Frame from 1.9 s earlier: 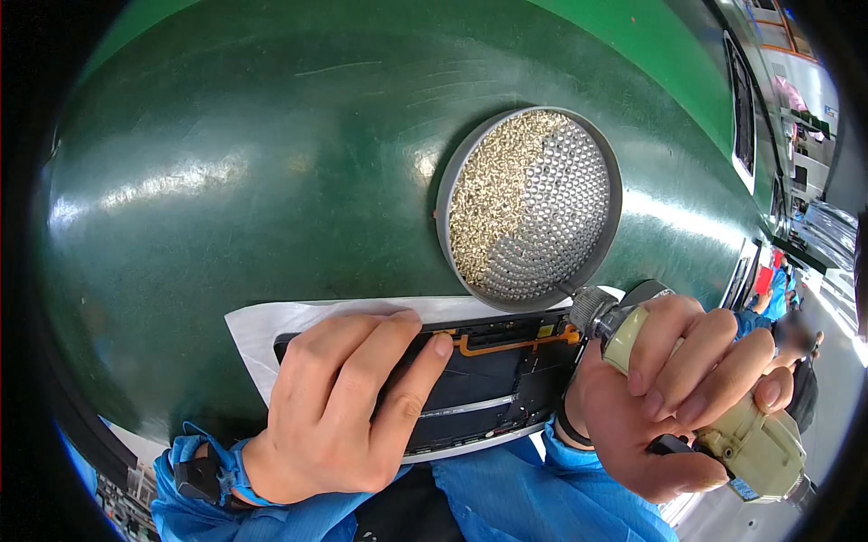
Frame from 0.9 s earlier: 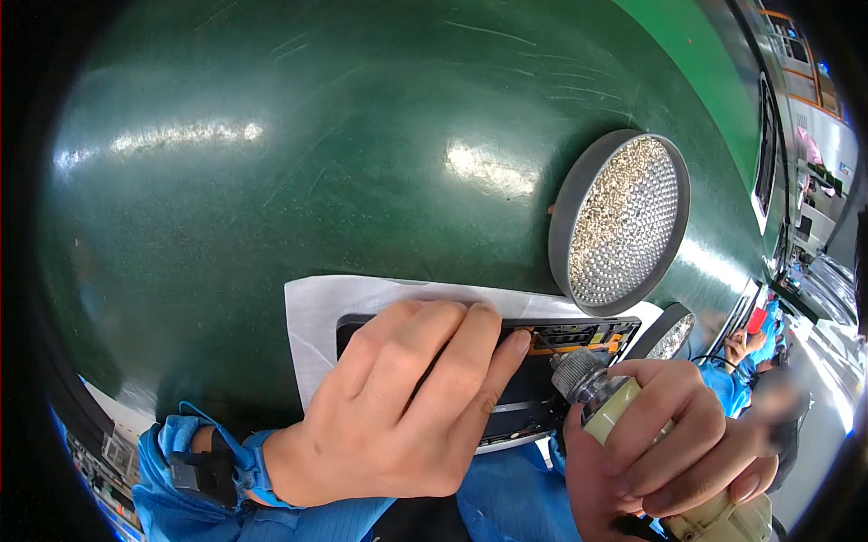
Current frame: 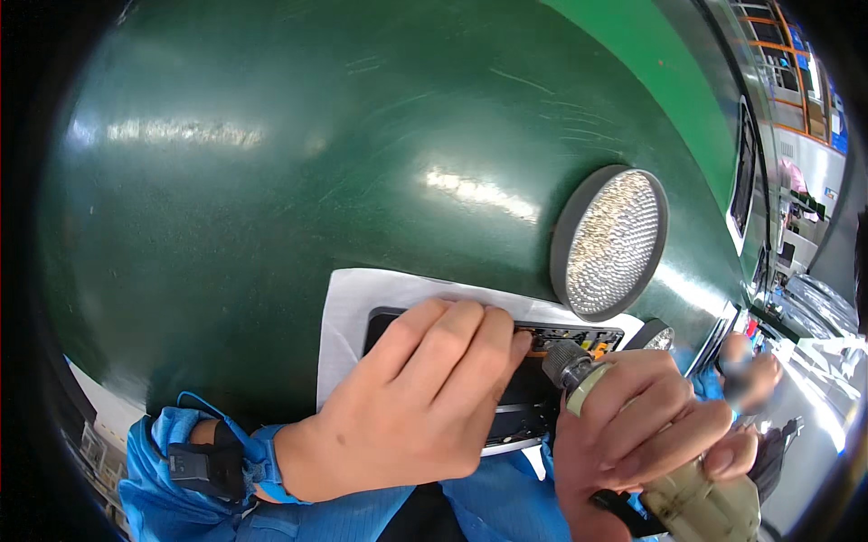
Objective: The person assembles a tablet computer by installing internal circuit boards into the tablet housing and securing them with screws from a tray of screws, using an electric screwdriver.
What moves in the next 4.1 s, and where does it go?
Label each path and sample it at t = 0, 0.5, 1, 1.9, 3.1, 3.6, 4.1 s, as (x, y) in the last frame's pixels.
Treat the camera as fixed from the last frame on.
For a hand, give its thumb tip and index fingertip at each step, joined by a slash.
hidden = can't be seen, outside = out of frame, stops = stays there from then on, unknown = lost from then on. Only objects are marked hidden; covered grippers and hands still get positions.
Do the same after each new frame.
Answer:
pale green electric screwdriver: (651, 447) (695, 432) (690, 435) (663, 462) (655, 478) (641, 494) (711, 458)
left hand: (482, 377)/(510, 343) (444, 398)/(497, 354) (464, 388)/(490, 357) (486, 388)/(495, 357) (510, 402)/(529, 371) (485, 410)/(496, 385) (372, 414)/(404, 370)
right hand: outside/(711, 468) (694, 531)/(769, 412) (697, 515)/(768, 403) outside/(738, 483) outside/(732, 525) outside outside/(770, 492)

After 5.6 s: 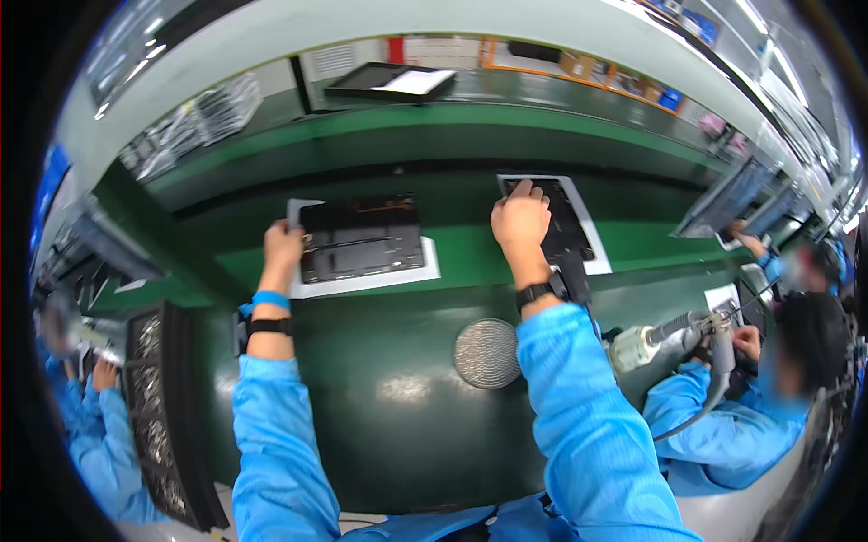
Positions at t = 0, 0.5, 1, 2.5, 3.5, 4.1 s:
pale green electric screwdriver: (637, 347) (637, 347) (637, 347) (637, 347) (664, 427) (645, 434)
black tablet housing on white sheet: (556, 221) (548, 224) (468, 234) (480, 442) (498, 430) (498, 430)
left hand: (299, 229)/(294, 221) (374, 294)/(364, 281) (437, 322)/(462, 317) (397, 457)/(380, 427) (412, 432)/(409, 393) (438, 414)/(450, 390)
right hand: (509, 201)/(522, 193) (579, 222)/(586, 223) (509, 249)/(503, 245) (583, 415)/(615, 395) (627, 407)/(658, 375) (623, 430)/(643, 393)

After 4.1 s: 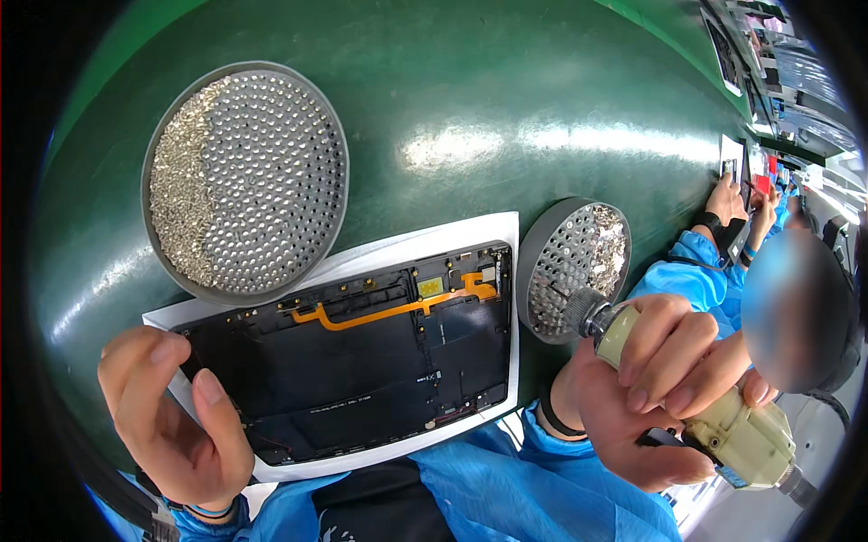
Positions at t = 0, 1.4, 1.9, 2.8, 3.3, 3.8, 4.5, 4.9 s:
pale green electric screwdriver: (692, 396) (716, 424) (722, 368) (734, 373) (704, 370) (702, 374) (724, 364) (737, 366)
left hand: (191, 374)/(163, 336) (252, 404)/(207, 355) (263, 402)/(205, 345) (295, 380)/(283, 348) (304, 382)/(315, 335) (300, 386)/(315, 328) (311, 394)/(317, 329) (310, 390)/(319, 326)
right hand: (678, 510)/(762, 388) outside/(797, 433) outside/(800, 311) unknown

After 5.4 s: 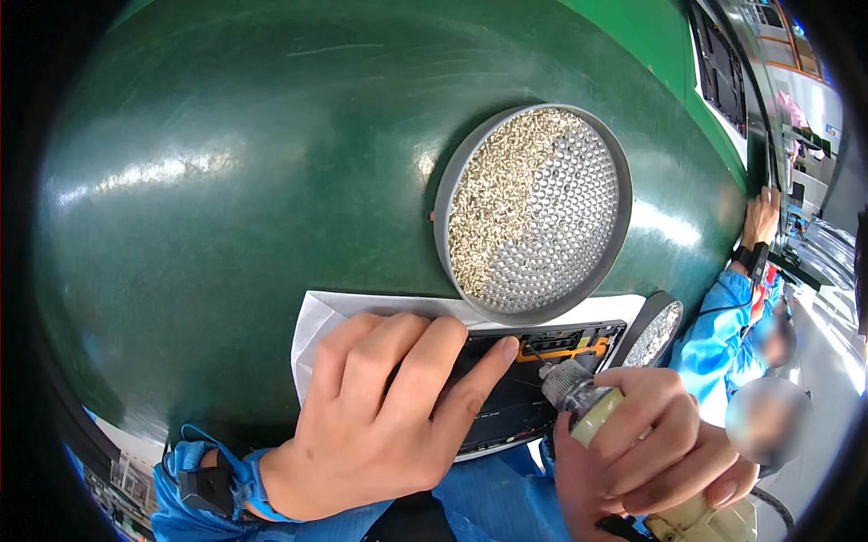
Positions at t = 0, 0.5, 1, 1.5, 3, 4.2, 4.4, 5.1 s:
pale green electric screwdriver: (651, 467) (648, 454) (650, 452) (703, 413) (648, 462) (793, 416) stops
black tablet housing on white sheet: (486, 388) (486, 388) (486, 388) (486, 388) (486, 388) (491, 405) (462, 384) hidden
left hand: (451, 394)/(495, 347) (458, 389)/(498, 349) (480, 380)/(508, 348) (477, 390)/(515, 344) (467, 377)/(456, 349) (348, 389)/(305, 338) (322, 388)/(284, 339) (361, 313)/(407, 326)
right hand: outside/(761, 489) outside/(750, 478) outside/(746, 484) (695, 527)/(780, 412) outside/(763, 507) (573, 400)/(601, 384) (559, 380)/(574, 370) unknown

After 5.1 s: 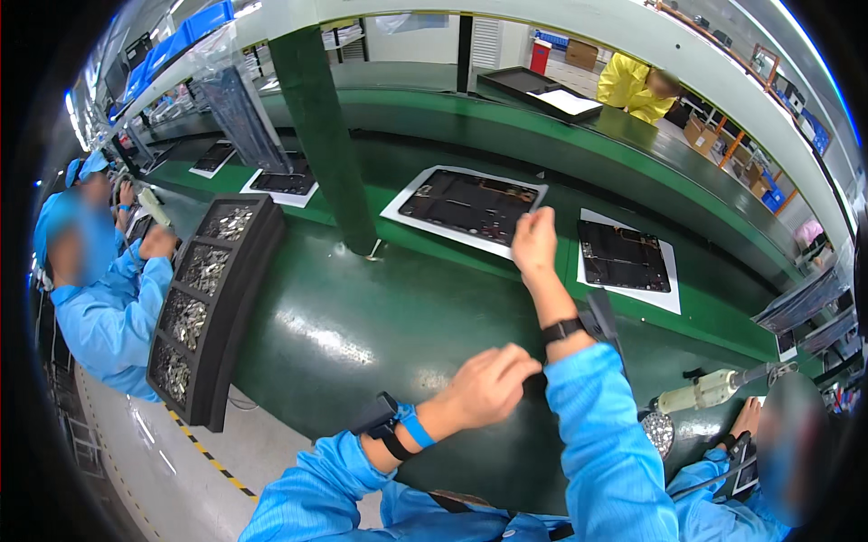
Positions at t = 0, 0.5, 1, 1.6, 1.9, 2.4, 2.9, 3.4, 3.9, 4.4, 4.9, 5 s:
pale green electric screwdriver: (703, 392) (703, 392) (703, 392) (703, 392) (703, 392) (703, 392) (703, 392) (705, 418) (702, 441) (696, 432) (698, 440) (700, 441)
black tablet housing on white sheet: (468, 205) (447, 208) (447, 208) (447, 208) (447, 208) (447, 208) (447, 208) (447, 208) hidden hidden hidden hidden
black tablet housing on white sheet: (624, 256) (608, 253) (601, 247) (499, 432) (495, 471) (529, 456) (527, 450) (558, 450) stops
left hand: (512, 373)/(527, 363) (520, 383)/(536, 372) (519, 390)/(533, 380) (397, 396)/(432, 387) (433, 461)/(447, 435) (460, 449)/(454, 441) (463, 436)/(459, 427) (537, 415)/(557, 396) (529, 425)/(554, 408) (524, 424)/(552, 406) (534, 425)/(559, 405) (534, 426)/(559, 405)
right hand: (528, 216)/(534, 217) (658, 242)/(677, 245) (650, 255)/(661, 258) (597, 454)/(599, 448) (592, 477)/(608, 470) (610, 461)/(609, 470) (664, 415)/(710, 413) (703, 414)/(741, 417) (697, 454)/(727, 431) (695, 441)/(722, 419) (701, 449)/(727, 423) (698, 455)/(723, 424)

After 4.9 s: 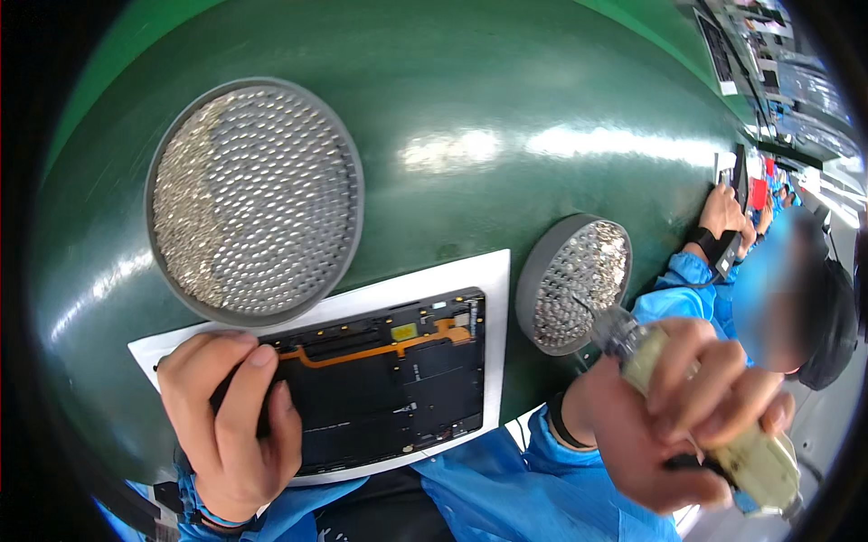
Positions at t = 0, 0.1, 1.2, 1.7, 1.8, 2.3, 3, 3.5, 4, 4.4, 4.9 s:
pale green electric screwdriver: (698, 413) (703, 429) (647, 417) (634, 405) (630, 404) (681, 435) (595, 456) (594, 439) (587, 479) (592, 470) (492, 450)
left hand: (262, 384)/(262, 349) (264, 386)/(263, 349) (321, 387)/(341, 362) (308, 391)/(327, 363) (309, 391)/(328, 361) (309, 388)/(274, 361) (312, 385)/(307, 352) (305, 387)/(310, 340) (308, 380)/(306, 337) (312, 397)/(313, 335) (315, 399)/(310, 340)
right hand: (696, 533)/(777, 418) outside/(770, 434) outside/(757, 426) outside/(767, 383) outside/(744, 384) outside/(766, 429) outside/(722, 503) outside/(791, 440) outside unknown

